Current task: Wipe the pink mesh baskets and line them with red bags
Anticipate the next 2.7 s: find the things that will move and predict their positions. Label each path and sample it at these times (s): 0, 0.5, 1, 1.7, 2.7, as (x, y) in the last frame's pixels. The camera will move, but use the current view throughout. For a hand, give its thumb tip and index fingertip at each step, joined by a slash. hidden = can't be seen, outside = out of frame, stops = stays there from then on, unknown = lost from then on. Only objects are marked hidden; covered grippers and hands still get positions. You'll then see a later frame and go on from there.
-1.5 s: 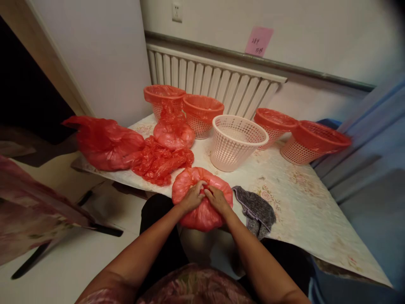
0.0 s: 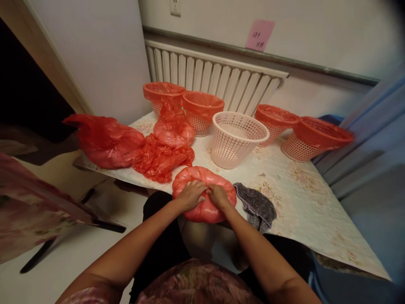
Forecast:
round filled red plastic bag: (204, 194) (204, 195) (203, 194) (202, 195) (191, 169)
right hand: (208, 190)/(206, 193) (212, 188)/(210, 190) (230, 184)/(230, 180) (228, 198)/(229, 192) (226, 195)/(227, 192)

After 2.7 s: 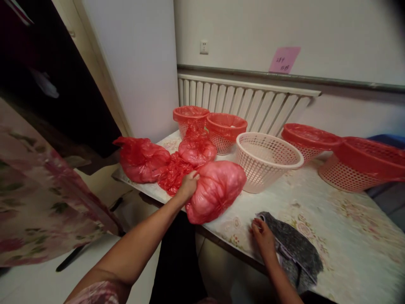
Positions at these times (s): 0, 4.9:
round filled red plastic bag: (215, 191) (198, 149)

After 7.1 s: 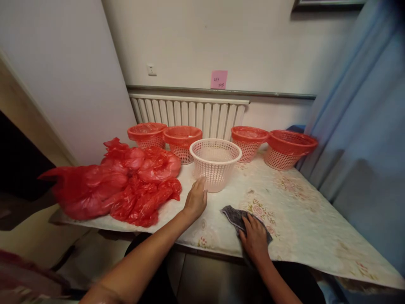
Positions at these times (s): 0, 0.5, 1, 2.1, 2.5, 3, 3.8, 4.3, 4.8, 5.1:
unlined pink mesh basket: (215, 164) (214, 162) (216, 183) (222, 191) (221, 192) (219, 191) (218, 192) (220, 191) (219, 192) (224, 192)
gray cleaning cloth: (244, 222) (246, 221) (264, 229) (230, 209) (242, 208) (226, 211) (233, 208) (223, 212) (234, 207) (232, 214)
left hand: (203, 191)/(207, 178) (218, 167)/(218, 168) (212, 188)/(213, 192) (223, 210)/(227, 209) (216, 207)/(217, 212) (211, 209)/(213, 211) (201, 203)/(202, 206) (210, 208)/(212, 211) (203, 203)/(204, 205) (214, 213)/(217, 215)
right hand: (243, 230)/(243, 219) (250, 230)/(247, 220) (275, 224)/(273, 222) (228, 220)/(227, 209) (248, 213)/(245, 203) (224, 213)/(226, 215) (238, 211)/(239, 205) (220, 218)/(225, 215) (240, 211)/(240, 204) (223, 219)/(229, 216)

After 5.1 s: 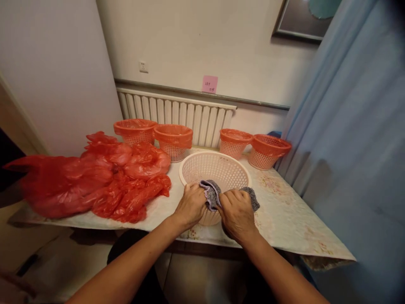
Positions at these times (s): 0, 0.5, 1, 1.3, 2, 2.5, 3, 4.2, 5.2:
unlined pink mesh basket: (214, 184) (212, 186) (215, 188) (227, 201) (220, 191) (218, 193) (221, 197) (218, 197) (218, 197)
gray cleaning cloth: (223, 196) (234, 192) (245, 187) (253, 184) (216, 206) (252, 197) (217, 210) (238, 187) (220, 198)
left hand: (206, 200)/(209, 201) (205, 195)/(205, 198) (195, 180)/(192, 187) (209, 200)/(209, 205) (210, 215)/(216, 216) (212, 220)/(214, 213) (212, 227)/(216, 223) (219, 218)/(222, 206) (212, 229)/(218, 220)
right hand: (215, 204)/(220, 202) (243, 196)/(237, 187) unknown

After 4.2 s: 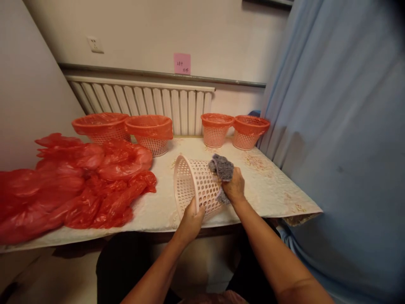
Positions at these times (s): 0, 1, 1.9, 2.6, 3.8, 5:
gray cleaning cloth: (221, 171) (203, 186) (207, 201) (205, 173) (206, 195) (240, 174)
left hand: (205, 205)/(207, 193) (201, 216)/(206, 207) (206, 226)/(210, 222) (209, 214)/(208, 198) (204, 212)/(211, 204) (207, 211)/(213, 196)
right hand: (224, 174)/(223, 172) (204, 188)/(201, 181) (207, 201)/(208, 191) (205, 178)/(206, 174) (205, 196)/(204, 191) (237, 177)/(238, 175)

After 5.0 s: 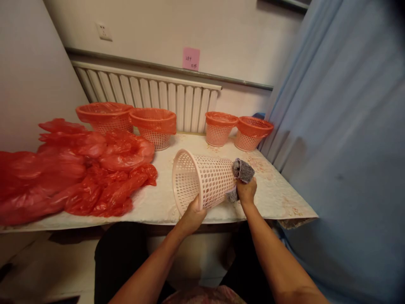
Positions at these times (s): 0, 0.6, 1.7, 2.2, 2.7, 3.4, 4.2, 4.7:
gray cleaning cloth: (242, 174) (207, 182) (214, 197) (206, 175) (213, 176) (219, 193) (212, 178) (237, 172)
left hand: (208, 207)/(215, 192) (202, 218)/(212, 204) (203, 222)/(212, 217) (197, 222)/(204, 222) (210, 206)/(213, 189) (205, 217)/(216, 203) (208, 212)/(213, 196) (210, 209)/(215, 193)
right hand: (239, 176)/(239, 175) (206, 183)/(205, 178) (215, 198)/(215, 192) (207, 177)/(206, 175) (214, 177)/(212, 174) (217, 195)/(218, 190) (210, 181)/(209, 179) (235, 173)/(236, 170)

